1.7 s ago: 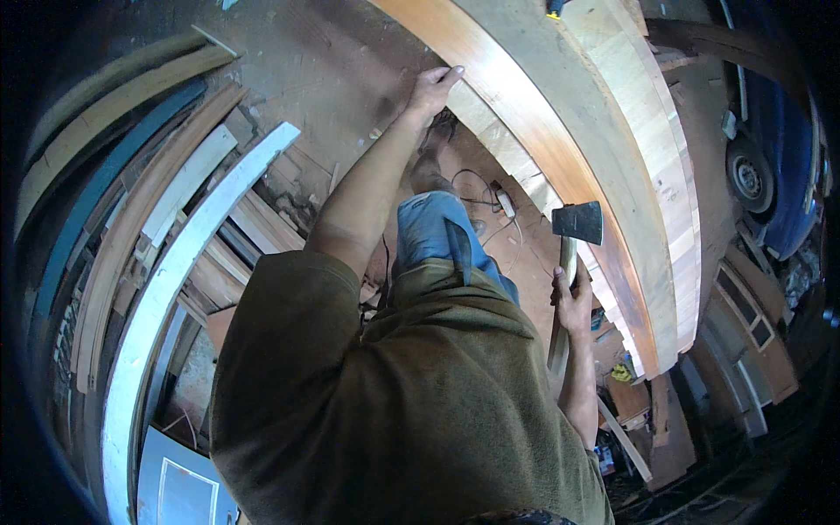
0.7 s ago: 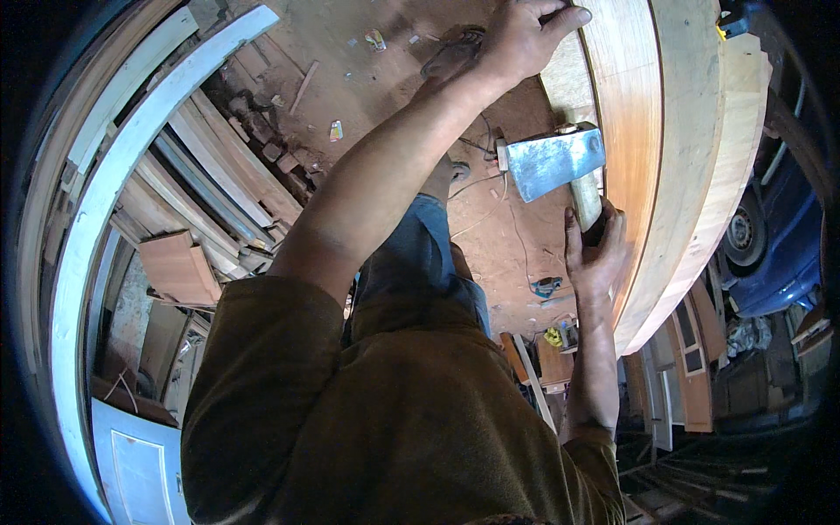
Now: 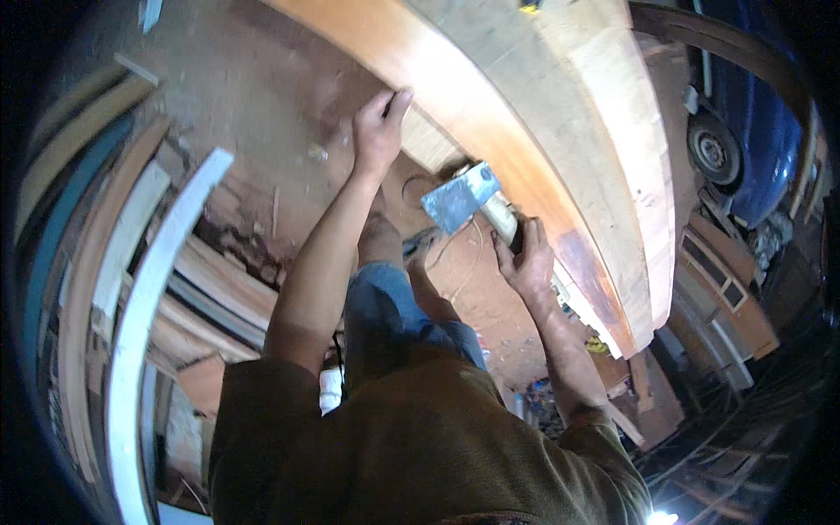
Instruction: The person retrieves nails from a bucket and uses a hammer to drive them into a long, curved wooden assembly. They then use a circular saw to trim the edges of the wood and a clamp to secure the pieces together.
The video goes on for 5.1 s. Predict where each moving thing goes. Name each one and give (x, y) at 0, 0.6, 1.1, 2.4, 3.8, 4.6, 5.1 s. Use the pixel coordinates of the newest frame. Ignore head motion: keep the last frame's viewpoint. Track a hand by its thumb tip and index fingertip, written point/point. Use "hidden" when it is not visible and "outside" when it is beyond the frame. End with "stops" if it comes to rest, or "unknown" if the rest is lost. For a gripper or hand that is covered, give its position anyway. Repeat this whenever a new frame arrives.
wooden-handled axe: (488, 206) (627, 127) (638, 118) stops
teal circular saw: hidden hidden (368, 410) (368, 410) (433, 455) (259, 383) (202, 345)
black saw power cord: hidden hidden (398, 296) (398, 296) (311, 357) (327, 290) (342, 238)
left hand: (409, 94)/(406, 101) (323, 254)/(322, 255) outside outside outside outside unknown
right hand: (503, 234)/(520, 213) (642, 162)/(656, 155) (440, 343)/(447, 336) (404, 423)/(403, 420) (426, 450)/(422, 443) (300, 386)/(300, 369) (201, 319)/(211, 307)

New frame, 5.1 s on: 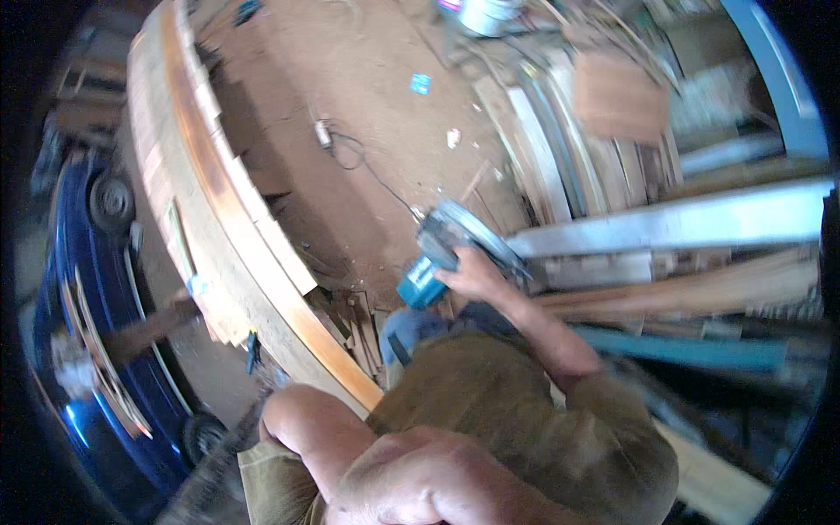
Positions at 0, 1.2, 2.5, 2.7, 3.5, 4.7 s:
teal circular saw: (453, 256) (436, 315) (297, 358) (295, 355) (293, 359) (296, 347)
black saw power cord: (387, 188) (521, 272) (389, 338) (394, 336) (432, 293) (432, 293)
left hand: outside outside (372, 459)/(370, 457) (363, 450)/(361, 448) (338, 412)/(336, 409) (311, 364)/(306, 363)
right hand: (439, 269)/(444, 257) (444, 309)/(449, 300) (300, 357)/(302, 343) (300, 355)/(301, 340) (300, 361)/(306, 343) (277, 193)/(285, 190)

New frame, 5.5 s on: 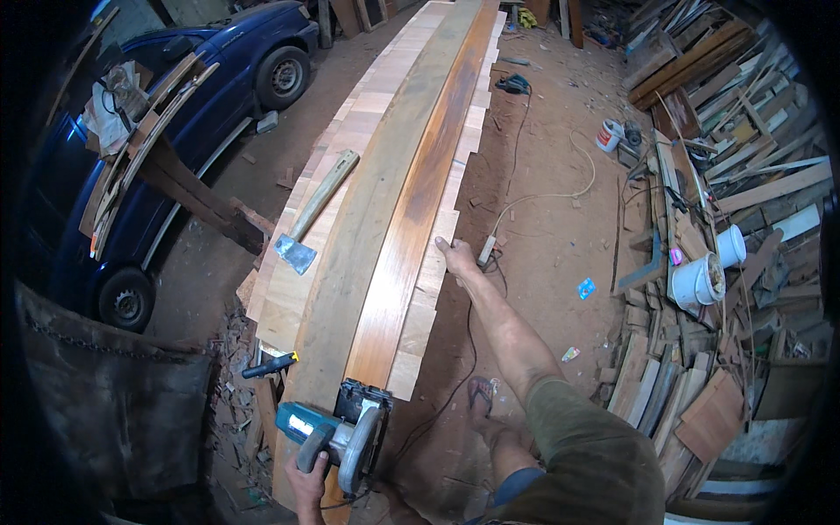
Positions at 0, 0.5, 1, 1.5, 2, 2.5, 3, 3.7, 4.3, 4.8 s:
teal circular saw: (335, 436) (330, 444) (329, 440) (323, 446) (333, 442) (333, 427) (341, 407) (348, 379) (347, 359) (359, 344)
black saw power cord: (427, 427) (427, 427) (427, 427) (427, 427) (325, 482) (324, 476) (333, 464) (334, 462) (360, 420) (351, 433)
left hand: (323, 454)/(317, 453) (323, 460)/(317, 458) (335, 454)/(328, 442) (316, 463)/(316, 448) (325, 481)/(337, 486) (328, 480)/(339, 476) (337, 467)/(346, 464) (357, 503)/(369, 499) (393, 498)/(408, 495) outside
right hand: (435, 239)/(436, 247) (444, 254)/(448, 258) (360, 493)/(370, 476) (306, 464)/(324, 450) (315, 443)/(343, 437) (321, 431)/(343, 422) (330, 408)/(347, 400) (333, 378)/(352, 371) (329, 358)/(353, 351) (339, 341)/(360, 334)

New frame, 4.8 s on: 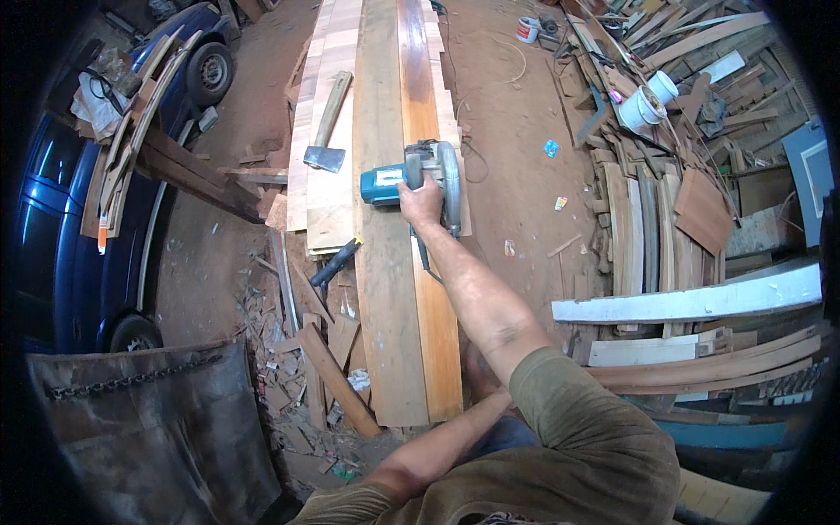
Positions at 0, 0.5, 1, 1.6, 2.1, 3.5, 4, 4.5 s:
teal circular saw: (415, 181) (407, 165) (409, 141) (404, 112) (408, 98) (404, 76) (404, 71) (403, 55)
black saw power cord: (433, 277) (543, 271) (540, 234) (525, 183) (427, 245) (456, 216) (449, 157) (449, 157)
left hand: (547, 359)/(554, 348) (570, 262)/(573, 247) (563, 208)/(562, 194) (526, 141)/(524, 134) (479, 206)/(472, 192) (467, 197)/(458, 191) (390, 150)/(376, 143) (383, 149)/(362, 138)
right hand: (399, 183)/(411, 175) (397, 168)/(410, 159) (397, 144)/(409, 135) (394, 111)/(406, 106) (392, 94)/(404, 92) (392, 71)/(403, 70) (393, 67)/(401, 66) (391, 49)/(400, 51)

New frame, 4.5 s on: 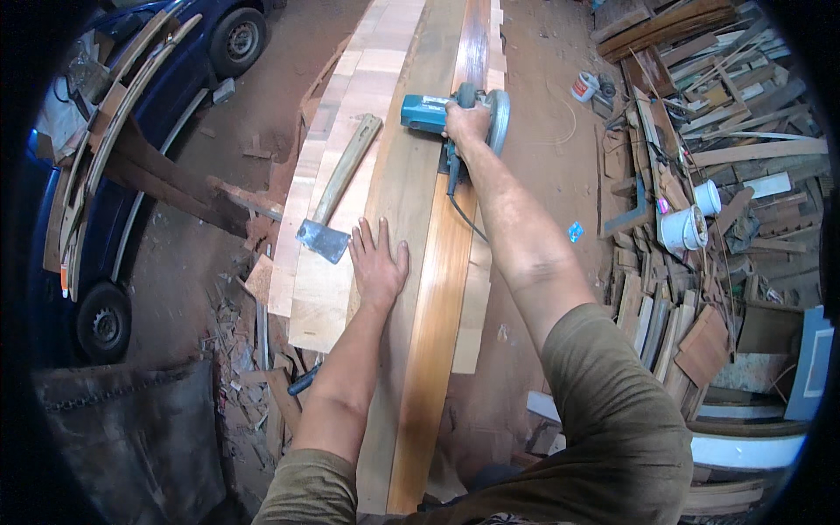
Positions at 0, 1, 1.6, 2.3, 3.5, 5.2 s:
teal circular saw: (461, 117) (466, 80) (467, 78) (470, 61) (468, 46) (470, 27)
black saw power cord: (472, 227) (472, 227) (472, 227) (472, 227) (452, 162) (467, 179)
left hand: (403, 245)/(380, 220) (403, 249)/(380, 224) (442, 123)/(427, 99) (450, 112)/(427, 87) (556, 126)/(553, 125) (479, 138)/(485, 144)
right hand: (448, 105)/(458, 107) (454, 69)/(462, 73) (455, 72)/(463, 73) (458, 54)/(468, 56) (457, 37)/(467, 39) (458, 19)/(468, 22)

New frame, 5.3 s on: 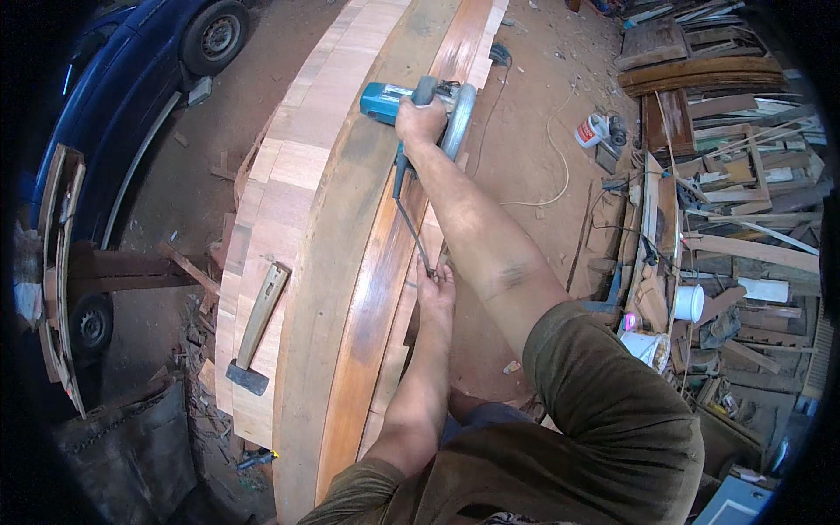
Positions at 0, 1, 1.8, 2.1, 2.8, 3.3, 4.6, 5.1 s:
teal circular saw: (421, 108) (426, 86) (441, 64) (445, 56) (453, 36) (458, 31) (463, 10) (467, 6)
black saw power cord: (421, 249) (451, 214) stops
left hand: (417, 258)/(427, 257) (413, 266)/(419, 260) (418, 270)/(421, 265) (417, 264)/(420, 258) (414, 266)/(415, 259) (417, 270)/(420, 264) (410, 269)/(416, 261) (412, 277)/(414, 273)
right hand: (401, 101)/(420, 100) (410, 78)/(426, 77) (429, 59)/(437, 59) (434, 53)/(442, 52) (440, 32)/(450, 31) (449, 26)/(454, 27) (452, 3)/(461, 5) (456, 1)/(462, 3)

